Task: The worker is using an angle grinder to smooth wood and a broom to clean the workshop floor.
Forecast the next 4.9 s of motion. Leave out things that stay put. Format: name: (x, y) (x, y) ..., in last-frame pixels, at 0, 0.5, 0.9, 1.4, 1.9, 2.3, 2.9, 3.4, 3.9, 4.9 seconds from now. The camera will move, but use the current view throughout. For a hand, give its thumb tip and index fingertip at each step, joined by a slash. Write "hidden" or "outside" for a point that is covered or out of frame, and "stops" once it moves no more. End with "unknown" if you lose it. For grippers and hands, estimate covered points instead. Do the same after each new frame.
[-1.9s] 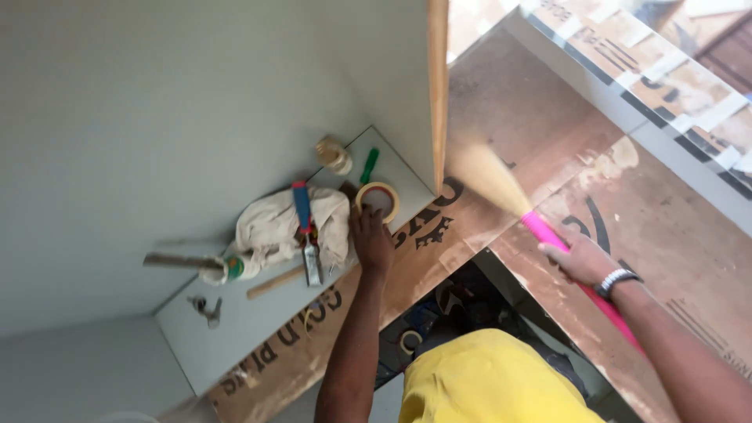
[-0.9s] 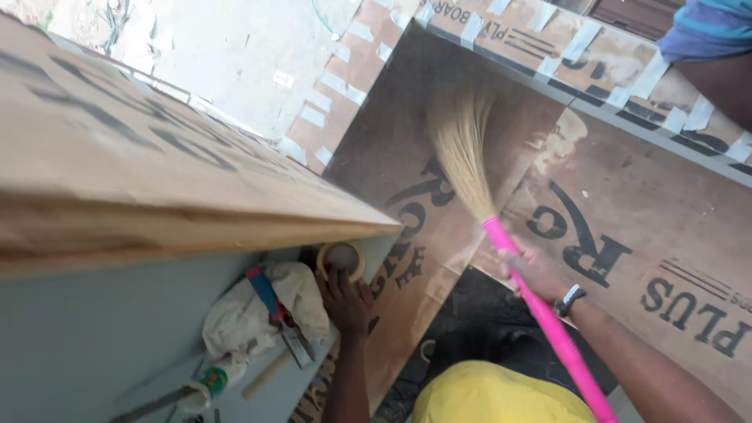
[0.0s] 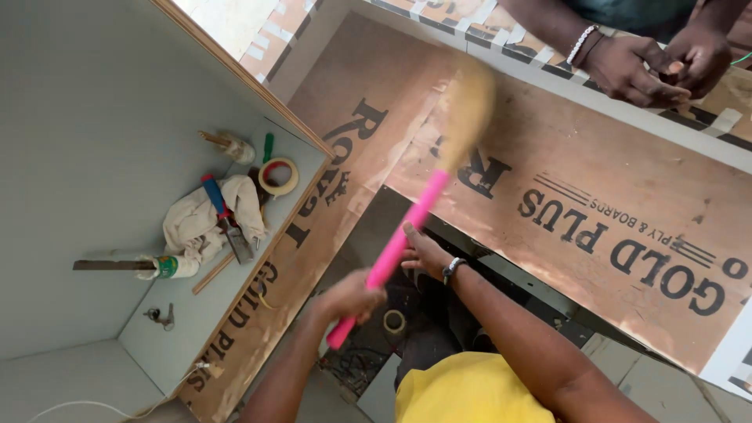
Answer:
grass broom with pink handle: (431, 194) (385, 181) (448, 244) (467, 280) (545, 231) (550, 198) (564, 229) (575, 215) (578, 217) (514, 182)
left hand: (377, 285)/(373, 282) (388, 277)/(383, 274) (365, 331)/(363, 316) (348, 223)/(349, 212) (400, 251)/(416, 224) (415, 256)/(442, 227) (409, 192)/(435, 176) (396, 255)/(408, 253) (412, 191)/(415, 196) (511, 118)/(518, 113)
right hand: (403, 224)/(398, 226) (409, 269)/(403, 264) (422, 264)/(421, 266) (468, 267)/(451, 257) (539, 222)/(519, 221) (556, 192)/(547, 194) (556, 222)/(542, 218) (565, 213)/(558, 215) (555, 193)/(555, 199) (493, 175)/(488, 180)

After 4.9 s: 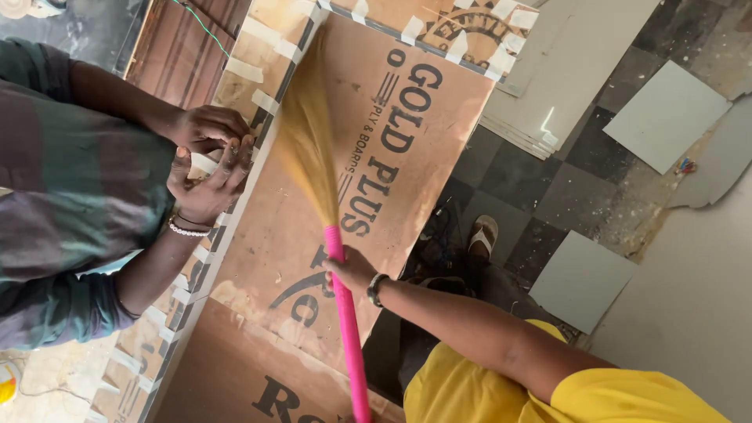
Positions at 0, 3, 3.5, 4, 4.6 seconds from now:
grass broom with pink handle: (335, 241) hidden (325, 265) (311, 309) (309, 299)
chisel with blue and red handle: outside outside outside (368, 383) (337, 110)
left hand: (268, 269)/(263, 258) (372, 289)/(372, 286) outside unknown

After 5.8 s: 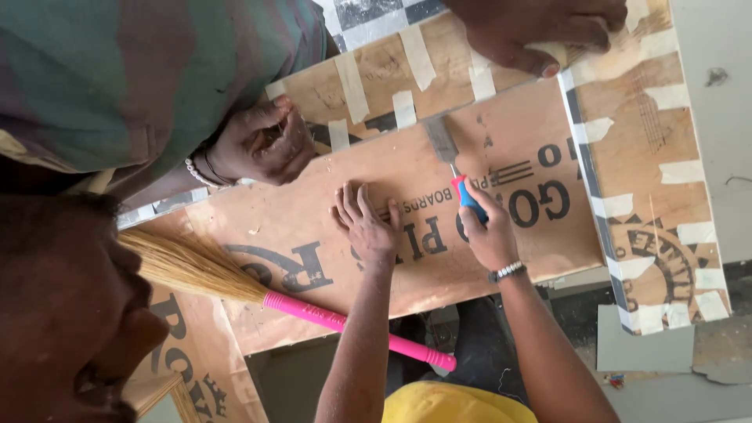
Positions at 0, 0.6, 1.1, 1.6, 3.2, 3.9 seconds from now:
grass broom with pink handle: (270, 301) (270, 301) (271, 333) (300, 335) hidden outside
chisel with blue and red handle: (456, 175) (504, 223) (488, 247) (508, 160) (514, 285) (561, 298)
left hand: (389, 196)/(359, 180) (395, 198)/(365, 182) (353, 327)/(323, 316) (365, 311)/(350, 313) unknown
right hand: (461, 201)/(465, 173) (473, 244)/(477, 216) (486, 251)/(495, 222) (509, 154)/(505, 128) (531, 281)/(530, 260) (602, 286)/(589, 267)

